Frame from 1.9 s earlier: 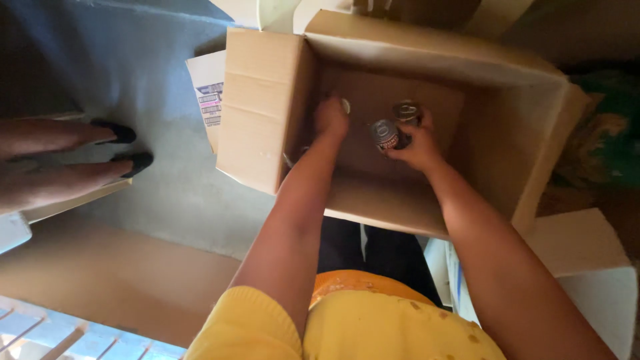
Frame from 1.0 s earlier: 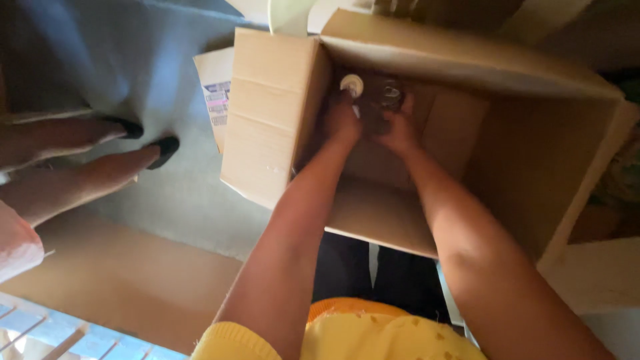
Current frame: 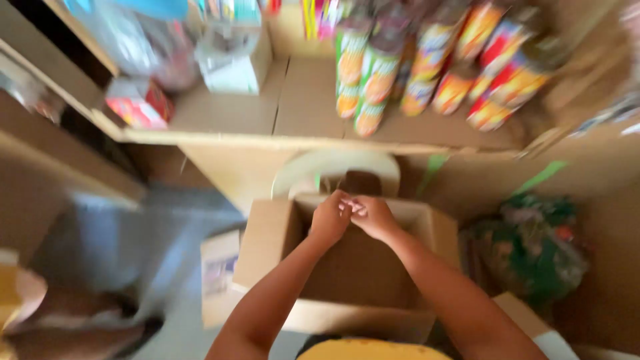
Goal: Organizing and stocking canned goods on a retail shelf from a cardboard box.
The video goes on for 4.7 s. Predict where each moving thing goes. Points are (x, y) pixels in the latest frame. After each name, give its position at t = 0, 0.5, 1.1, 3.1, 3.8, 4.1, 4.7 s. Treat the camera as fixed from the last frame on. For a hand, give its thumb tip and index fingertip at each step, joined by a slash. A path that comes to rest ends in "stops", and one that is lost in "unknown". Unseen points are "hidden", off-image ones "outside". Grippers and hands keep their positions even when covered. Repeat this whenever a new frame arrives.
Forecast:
pair of green sardine cans: hidden hidden hidden hidden hidden outside (365, 216)
pair of white mackerel cans: hidden hidden outside hidden hidden outside (405, 229)
left hand: (348, 205)/(348, 199) outside outside unknown
right hand: (350, 212)/(350, 204) (530, 4)/outside outside unknown

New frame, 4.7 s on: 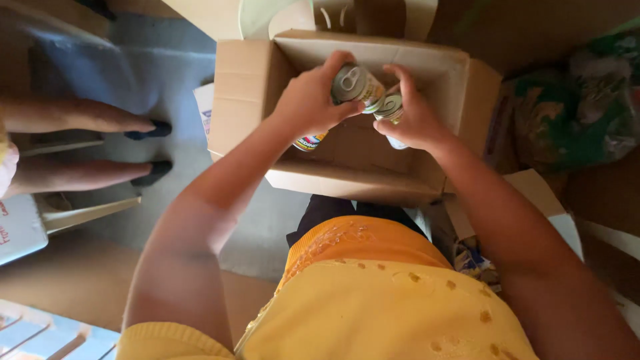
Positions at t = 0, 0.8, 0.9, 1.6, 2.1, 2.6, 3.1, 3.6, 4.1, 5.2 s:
pair of green sardine cans: (340, 103) (348, 102) (348, 101) (350, 103) (354, 91) (347, 98) (339, 106) stops
pair of white mackerel cans: (393, 118) (377, 120) (376, 117) (370, 101) (362, 120) stops
left hand: (364, 109)/(355, 60) (357, 115)/(343, 93) (356, 112)/(342, 90) (361, 112)/(347, 96) (357, 98)/(352, 83) (361, 103)/(360, 100) outside unknown
right hand: (376, 123)/(387, 68) (371, 138)/(379, 116) (370, 134)/(380, 111) (367, 116)/(376, 96) (370, 126)/(378, 105) (373, 122)/(374, 115) outside unknown

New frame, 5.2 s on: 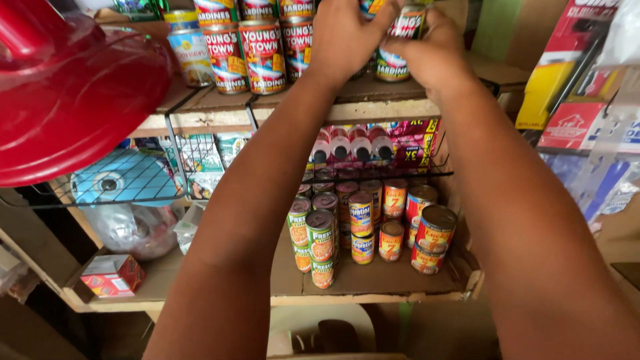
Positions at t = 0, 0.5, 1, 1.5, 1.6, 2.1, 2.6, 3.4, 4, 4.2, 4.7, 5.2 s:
pair of green sardine cans: (368, 25) (356, 86) (342, 156) (327, 231) (329, 261) (319, 332) outside outside stops
pair of green sardine cans: (400, 45) (398, 40) (406, 58) (360, 342) outside outside outside outside (365, 358) outside outside outside
right hand: (383, 45)/(395, 21) (392, 26)/(411, 1) (426, 41)/(436, 43) (398, 321)/(352, 243) (387, 357)/(340, 271) outside outside outside outside/(359, 356) (351, 341)/(350, 336) (340, 262)/(342, 259) (402, 48)/(415, 37)

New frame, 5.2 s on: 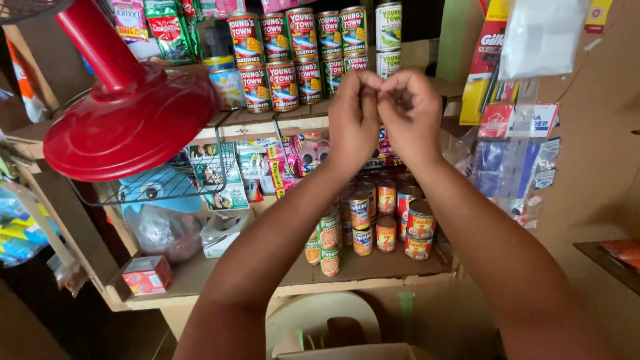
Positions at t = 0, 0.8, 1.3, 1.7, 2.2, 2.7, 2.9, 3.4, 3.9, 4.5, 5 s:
pair of green sardine cans: (354, 48) (362, 72) (368, 88) (368, 83) (366, 57) (364, 131) (345, 189) (352, 324) outside outside outside
pair of white mackerel cans: (388, 45) (391, 66) (398, 79) (396, 78) (396, 57) (398, 121) (386, 178) (386, 290) outside outside outside
left hand: (369, 89)/(375, 85) (379, 65)/(361, 24) (376, 76)/(360, 37) (375, 72)/(369, 35) (379, 50)/(360, 44) (365, 120)/(359, 117) (364, 204)/(345, 169) (368, 342)/(349, 299) outside outside outside
right hand: (382, 96)/(387, 90) (379, 68)/(418, 33) (385, 83)/(409, 70) (384, 82)/(405, 71) (402, 56)/(415, 41) (419, 126)/(426, 119) (412, 175)/(419, 169) (384, 314)/(391, 286) outside outside outside

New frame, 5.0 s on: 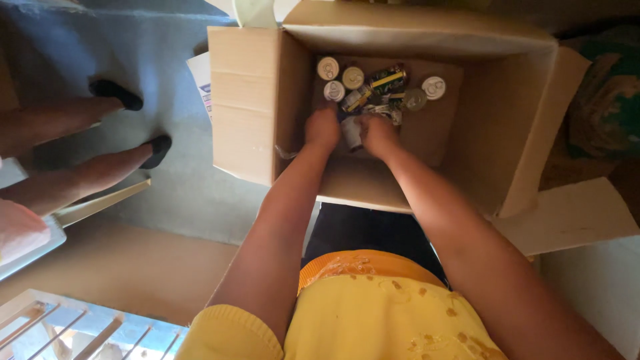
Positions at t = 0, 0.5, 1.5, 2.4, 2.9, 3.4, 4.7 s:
pair of white mackerel cans: (354, 132) (392, 112) stops
left hand: (331, 118)/(332, 111) (388, 87)/(387, 80) unknown
right hand: (364, 130)/(357, 120) (392, 89)/(392, 84) unknown

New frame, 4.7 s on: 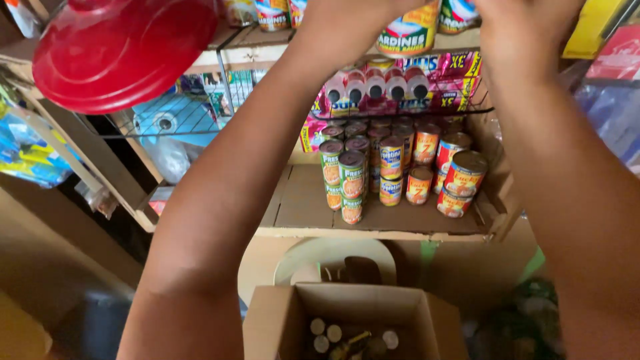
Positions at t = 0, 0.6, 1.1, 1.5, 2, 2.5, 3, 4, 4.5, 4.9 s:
pair of green sardine cans: (408, 28) (328, 282) (351, 338) (357, 354) outside (342, 353) hidden hidden hidden hidden
pair of green sardine cans: (458, 14) (365, 265) (371, 336) outside (381, 359) (369, 342) hidden hidden hidden hidden
left hand: (420, 14)/(410, 2) (338, 294)/(339, 252) outside/(345, 342) outside/(359, 355) outside (367, 282)/(368, 273) (395, 60)/(397, 6) outside outside unknown
right hand: (447, 20)/outside (356, 302)/(364, 265) outside/(368, 340) outside outside (369, 288)/(374, 282) (412, 59)/(417, 33) (415, 31)/outside (425, 9)/outside outside

